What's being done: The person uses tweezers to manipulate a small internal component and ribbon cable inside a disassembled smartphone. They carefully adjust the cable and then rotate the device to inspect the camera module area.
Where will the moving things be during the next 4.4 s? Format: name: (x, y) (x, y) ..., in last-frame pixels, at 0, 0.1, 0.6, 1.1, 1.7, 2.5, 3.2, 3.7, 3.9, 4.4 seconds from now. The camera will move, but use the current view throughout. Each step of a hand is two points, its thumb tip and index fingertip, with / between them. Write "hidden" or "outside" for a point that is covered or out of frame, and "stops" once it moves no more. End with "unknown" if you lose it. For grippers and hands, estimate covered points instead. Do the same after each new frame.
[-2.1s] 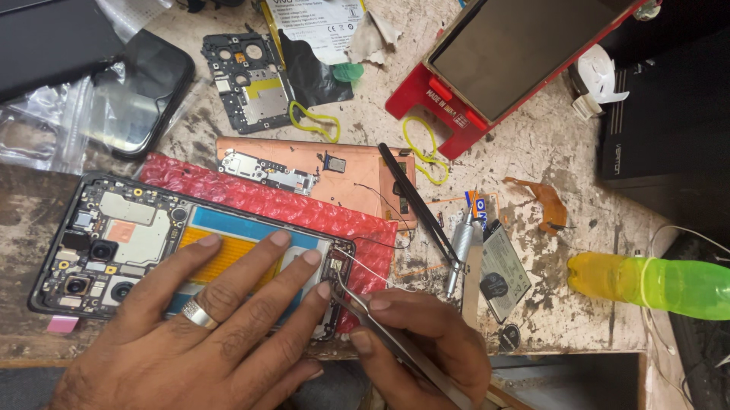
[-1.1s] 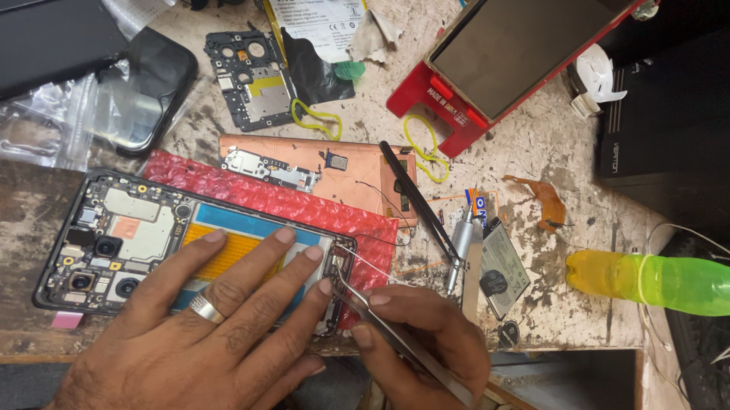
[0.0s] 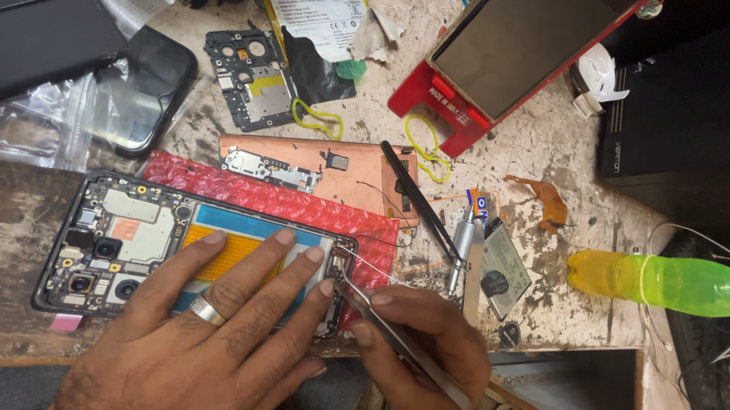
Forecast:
silver curved tweezers: (407, 344) (410, 346) (406, 344) (407, 346) (409, 345) (409, 348) (407, 350) (418, 349) (426, 350) (411, 366)
right hand: (360, 334)/(384, 310) (364, 335)/(388, 312) (358, 334)/(382, 311) (361, 334)/(384, 310) (362, 331)/(386, 310) (364, 335)/(390, 312) (365, 338)/(389, 315) (380, 334)/(406, 313) (387, 331)/(414, 311) (371, 345)/(402, 326)

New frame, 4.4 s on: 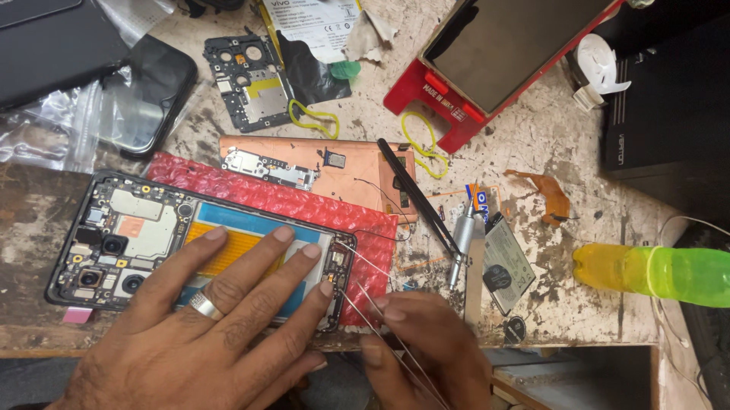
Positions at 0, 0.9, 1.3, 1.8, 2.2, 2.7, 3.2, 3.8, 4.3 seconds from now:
silver curved tweezers: (404, 355) (421, 320) (417, 318) (420, 307) (421, 309) (419, 315) (416, 319) (412, 333) (403, 353)
right hand: (365, 336)/(394, 316) (382, 322)/(400, 299) (375, 316)/(392, 295) (383, 307)/(395, 291) (380, 307)/(396, 294) (378, 312)/(395, 297) (376, 313)/(390, 298) (369, 321)/(383, 305) (359, 338)/(367, 318)

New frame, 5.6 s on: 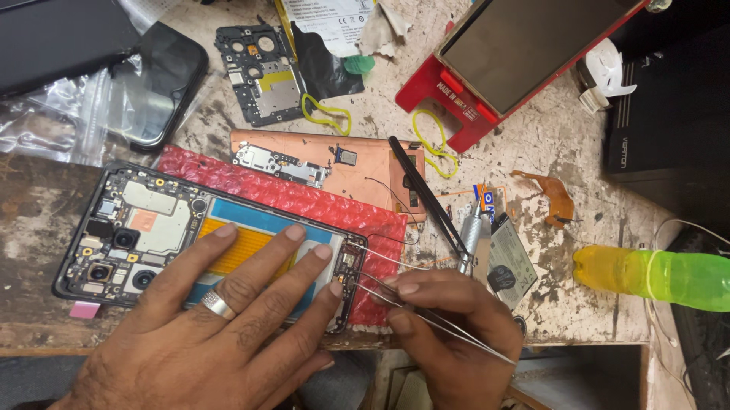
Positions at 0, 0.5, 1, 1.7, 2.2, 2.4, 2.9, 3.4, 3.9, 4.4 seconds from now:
silver curved tweezers: (437, 322) (435, 312) (435, 307) (437, 295) (438, 291) (438, 290) (437, 291) (438, 291) (443, 341) (417, 354)
right hand: (394, 315)/(414, 296) (396, 304)/(408, 289) (399, 299)/(407, 287) (405, 291)/(409, 280) (407, 285)/(410, 272) (406, 284)/(411, 273) (405, 285)/(411, 275) (405, 284)/(411, 273) (399, 332)/(421, 307) (377, 339)/(406, 319)

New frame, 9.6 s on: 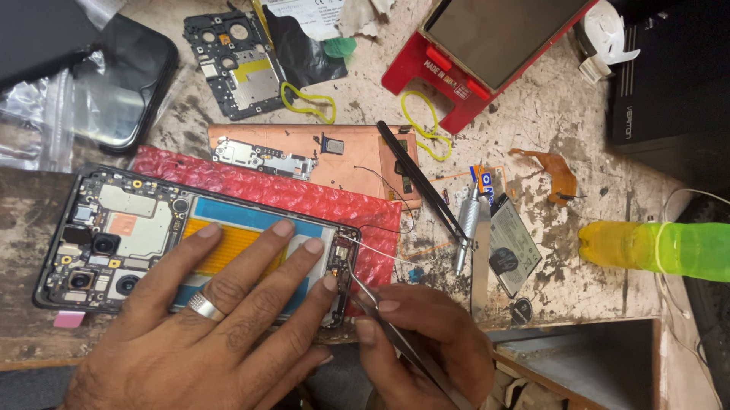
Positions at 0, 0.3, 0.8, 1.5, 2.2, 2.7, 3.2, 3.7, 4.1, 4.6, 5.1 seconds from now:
silver curved tweezers: (409, 346) (407, 346) (405, 346) (412, 339) (440, 281) (439, 281) (439, 279) (438, 281) (437, 284) (443, 293) (456, 331)
left hand: (318, 362)/(313, 287) (320, 365)/(309, 299) (316, 365)/(313, 300) (314, 365)/(312, 301) (317, 371)/(313, 297) (318, 375)/(314, 302) (318, 374)/(314, 301) (320, 372)/(314, 302) (317, 364)/(314, 297) (323, 359)/(313, 293) (331, 371)/(327, 291)
right hand: (367, 321)/(395, 310) (364, 325)/(392, 314) (364, 327)/(392, 312) (374, 322)/(401, 305) (399, 288)/(417, 264) (395, 284)/(412, 261) (399, 283)/(416, 262) (395, 285)/(412, 263) (392, 287)/(410, 265) (398, 295)/(419, 272) (410, 319)/(441, 291)

